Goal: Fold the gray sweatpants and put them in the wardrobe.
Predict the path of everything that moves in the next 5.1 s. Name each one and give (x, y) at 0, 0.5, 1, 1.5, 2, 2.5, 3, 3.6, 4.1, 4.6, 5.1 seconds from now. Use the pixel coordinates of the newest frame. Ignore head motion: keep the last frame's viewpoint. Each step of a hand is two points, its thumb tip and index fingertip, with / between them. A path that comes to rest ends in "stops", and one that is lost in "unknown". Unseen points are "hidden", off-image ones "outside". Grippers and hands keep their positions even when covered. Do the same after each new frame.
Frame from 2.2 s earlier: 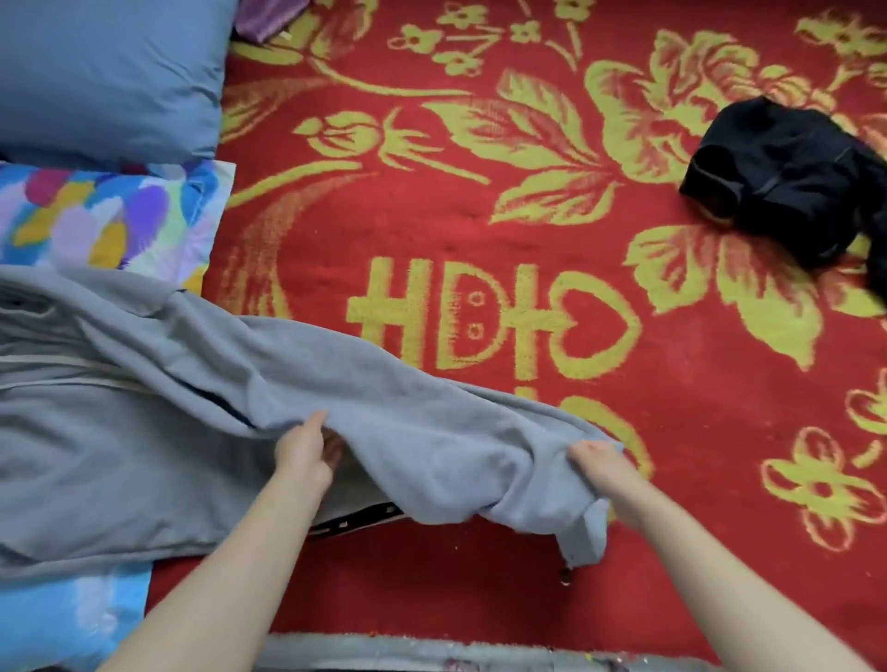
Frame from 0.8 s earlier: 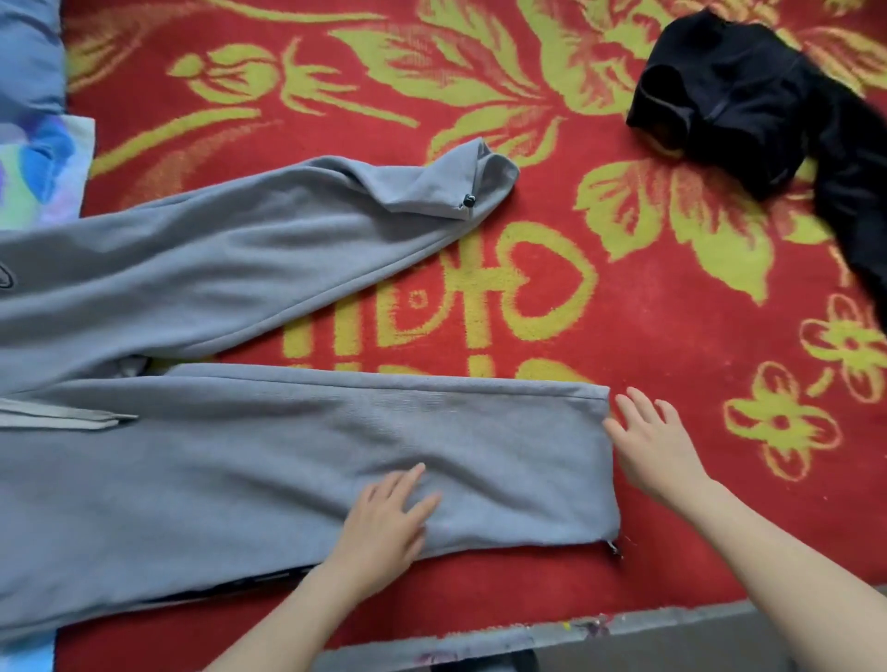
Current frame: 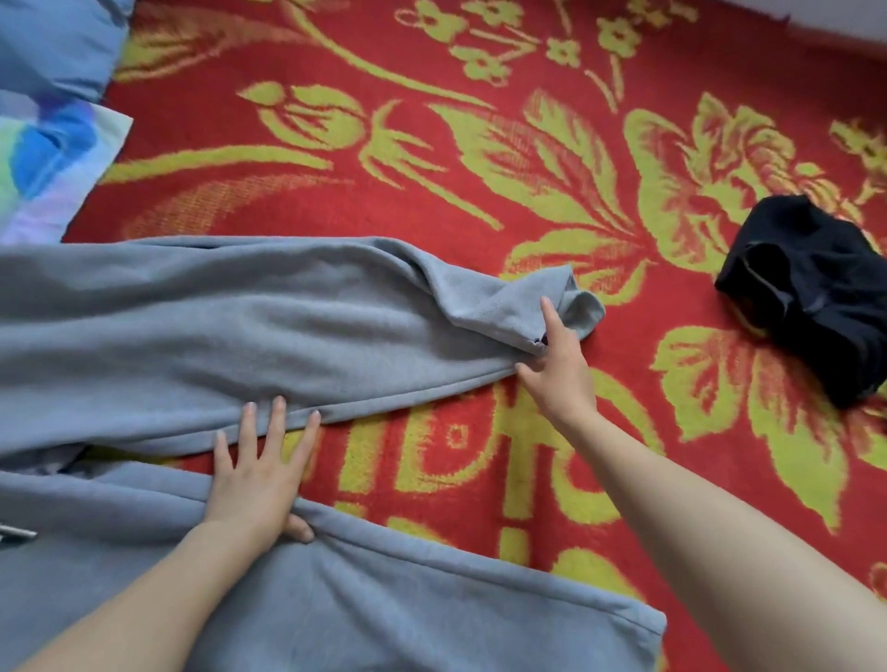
gray sweatpants: (152, 485) (172, 432) (161, 425) (232, 464) (199, 535) (198, 558) (326, 463) (380, 443) (421, 410) (386, 375) (386, 358)
left hand: (316, 521)/(299, 402) (318, 518)/(299, 402) (322, 527)/(300, 402) (332, 564)/(350, 487) outside outside (397, 333)/(398, 284) (379, 407)/(382, 343) (445, 279)/(449, 259) (480, 387)/(487, 341) (469, 389)/(489, 340)
right hand: (520, 359)/(543, 295) (562, 263)/(598, 239) (560, 338)/(569, 328) (667, 459)/(700, 448) outside/(675, 659) outside (779, 389)/(748, 386) (635, 435)/(660, 422) (696, 412)/(701, 423) (570, 410)/(576, 395) (652, 333)/(659, 307)

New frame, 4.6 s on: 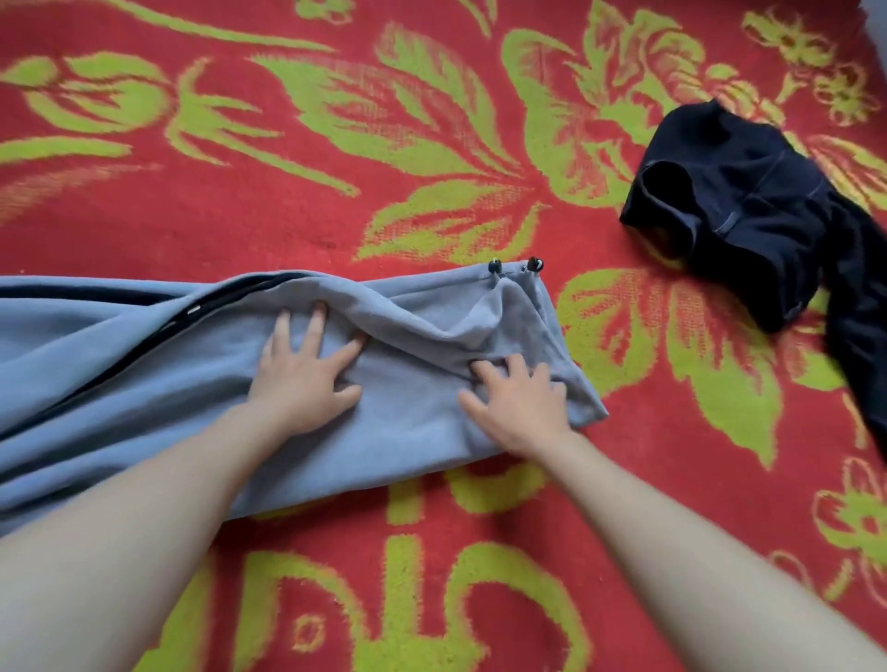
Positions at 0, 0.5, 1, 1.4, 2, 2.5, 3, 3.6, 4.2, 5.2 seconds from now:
gray sweatpants: (236, 388) (230, 368) (63, 422) outside outside outside outside outside outside outside
left hand: (361, 380)/(366, 326) (346, 385)/(366, 325) (197, 546)/(216, 496) outside outside outside outside outside (10, 595)/(14, 474) (115, 400)/(177, 404)
right hand: (462, 389)/(476, 368) (539, 287)/(547, 256) (398, 506)/(378, 443) (158, 538)/(105, 464) outside outside outside (46, 534)/(132, 469) (446, 502)/(475, 509) (224, 380)/(215, 340)

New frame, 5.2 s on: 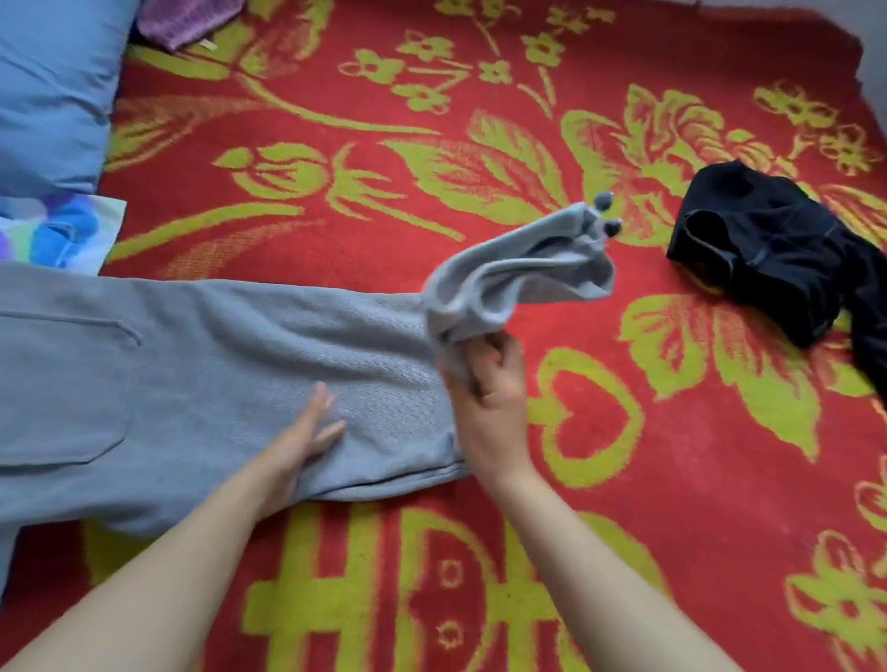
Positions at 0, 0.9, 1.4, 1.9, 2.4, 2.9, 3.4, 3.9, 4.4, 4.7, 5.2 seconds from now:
gray sweatpants: (222, 395) (159, 411) (357, 453) (48, 508) (152, 456) (171, 439) (189, 420) (175, 418) (158, 588) outside hidden
left hand: (322, 386)/(342, 396) (307, 568)/(312, 467) (482, 546)/(483, 470) (78, 460)/(165, 442) (55, 480)/(37, 467) (85, 595)/(142, 511) (97, 527)/(153, 484) (104, 506)/(155, 478) (106, 661)/(161, 623) outside unknown
right hand: (443, 360)/(437, 335) (466, 440)/(475, 451) (684, 432)/(704, 451) (93, 446)/(140, 393) (275, 561)/(292, 474) (317, 584)/(265, 538) (330, 526)/(273, 495) (311, 483)/(241, 461) outside/(223, 644) outside unknown

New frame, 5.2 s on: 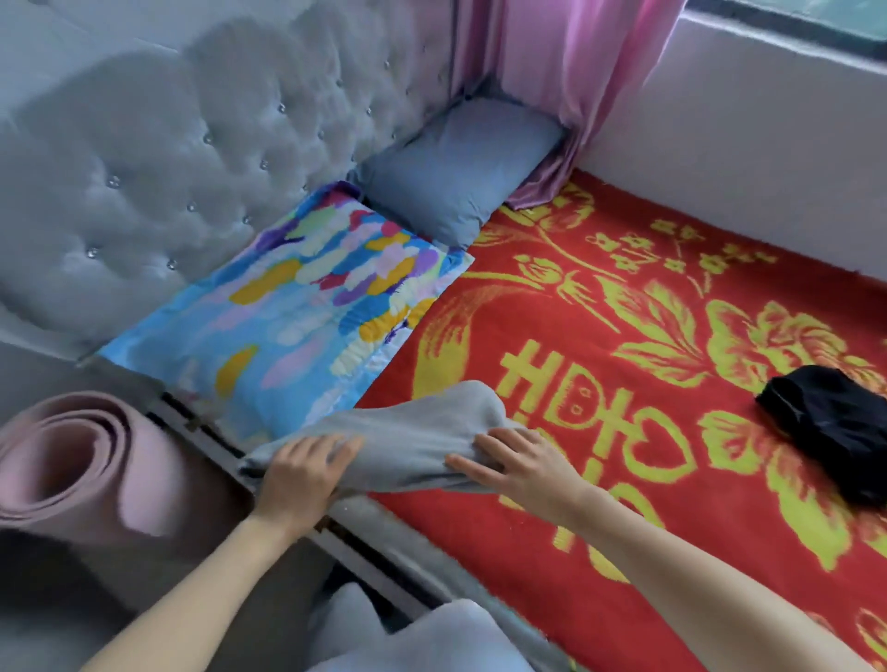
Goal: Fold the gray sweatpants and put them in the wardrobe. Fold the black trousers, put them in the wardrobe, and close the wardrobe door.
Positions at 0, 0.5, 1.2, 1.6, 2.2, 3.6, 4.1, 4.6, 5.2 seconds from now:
gray sweatpants: (395, 443) outside hidden outside outside hidden hidden hidden hidden
left hand: (354, 472)/(358, 435) outside/(154, 667) unknown
right hand: (485, 452)/(453, 445) (371, 560)/(295, 595) outside outside outside outside unknown

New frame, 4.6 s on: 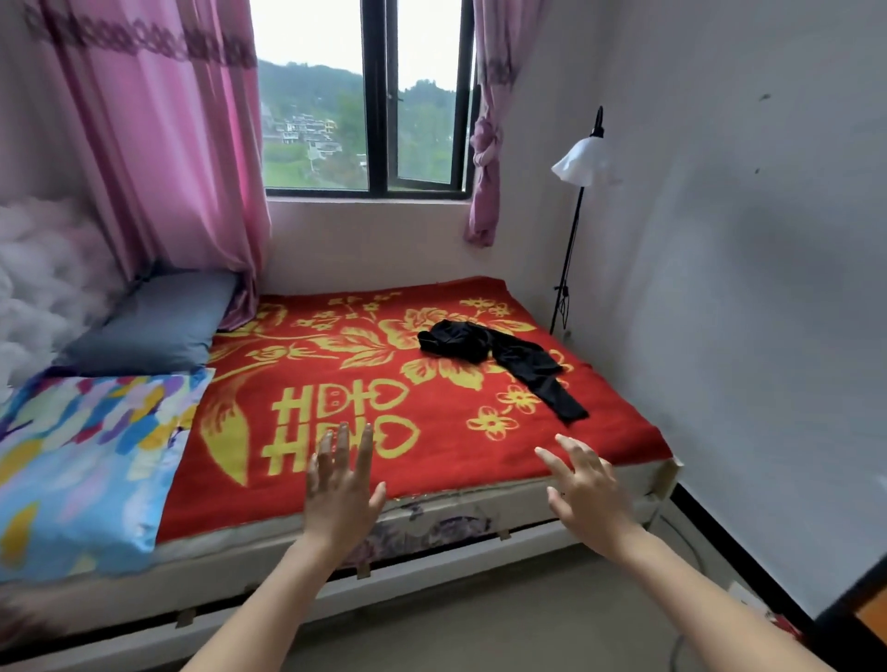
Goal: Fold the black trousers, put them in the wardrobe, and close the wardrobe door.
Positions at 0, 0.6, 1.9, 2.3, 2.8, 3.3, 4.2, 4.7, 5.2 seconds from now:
black trousers: (499, 351) (499, 351) (499, 351) (499, 351) (499, 351) (489, 347) (491, 330) (501, 305) (517, 302)
left hand: (388, 476)/(364, 415) (388, 358)/(369, 327) (421, 359)/(408, 346) (416, 364)/(405, 352) (411, 398)/(402, 372) (408, 395)/(403, 377) (471, 383)/(453, 346) (493, 312)/(468, 280) (452, 260)/(455, 255)
right hand: (558, 517)/(546, 463) (525, 390)/(517, 357) (487, 352)/(484, 343) (476, 351)/(473, 342) (459, 371)/(462, 352) (473, 358)/(460, 351) (501, 303)/(487, 303) (508, 233)/(507, 227) (545, 239)/(537, 236)

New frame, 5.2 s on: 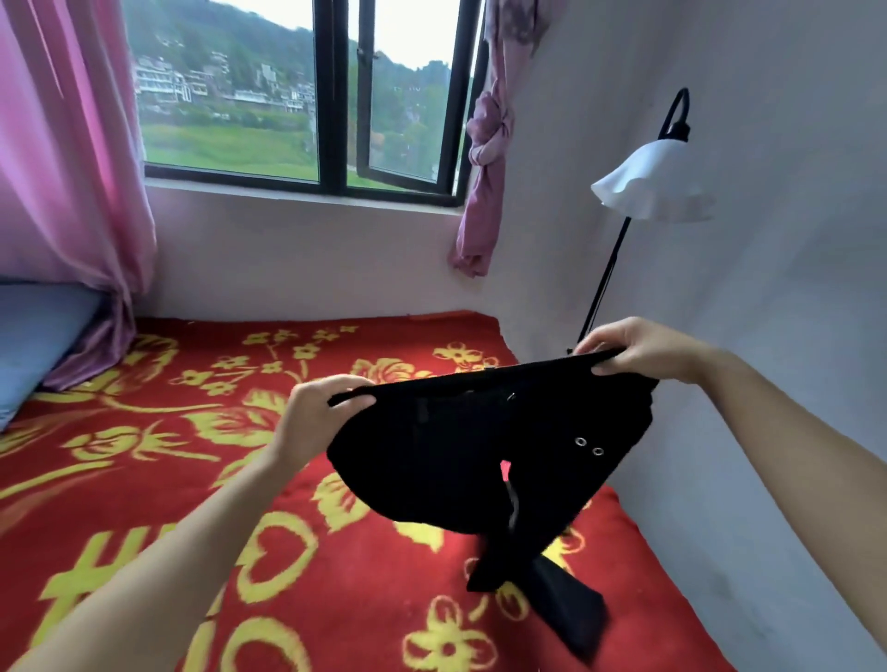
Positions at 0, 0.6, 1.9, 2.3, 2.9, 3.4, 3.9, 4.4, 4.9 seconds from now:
black trousers: (513, 464) (400, 520) outside outside outside outside outside outside outside
left hand: (368, 399)/(376, 390) (239, 521)/(253, 486) outside outside outside (105, 642)/(109, 597) (103, 585)/(81, 567) outside (119, 651)/(118, 624)
right hand: (594, 372)/(576, 365) (419, 363)/(408, 354) (82, 640)/(108, 602) outside/(272, 644) outside/(323, 634) (305, 604)/(304, 598) (315, 500)/(325, 484) (287, 637)/(312, 619) (355, 626)/(353, 618)

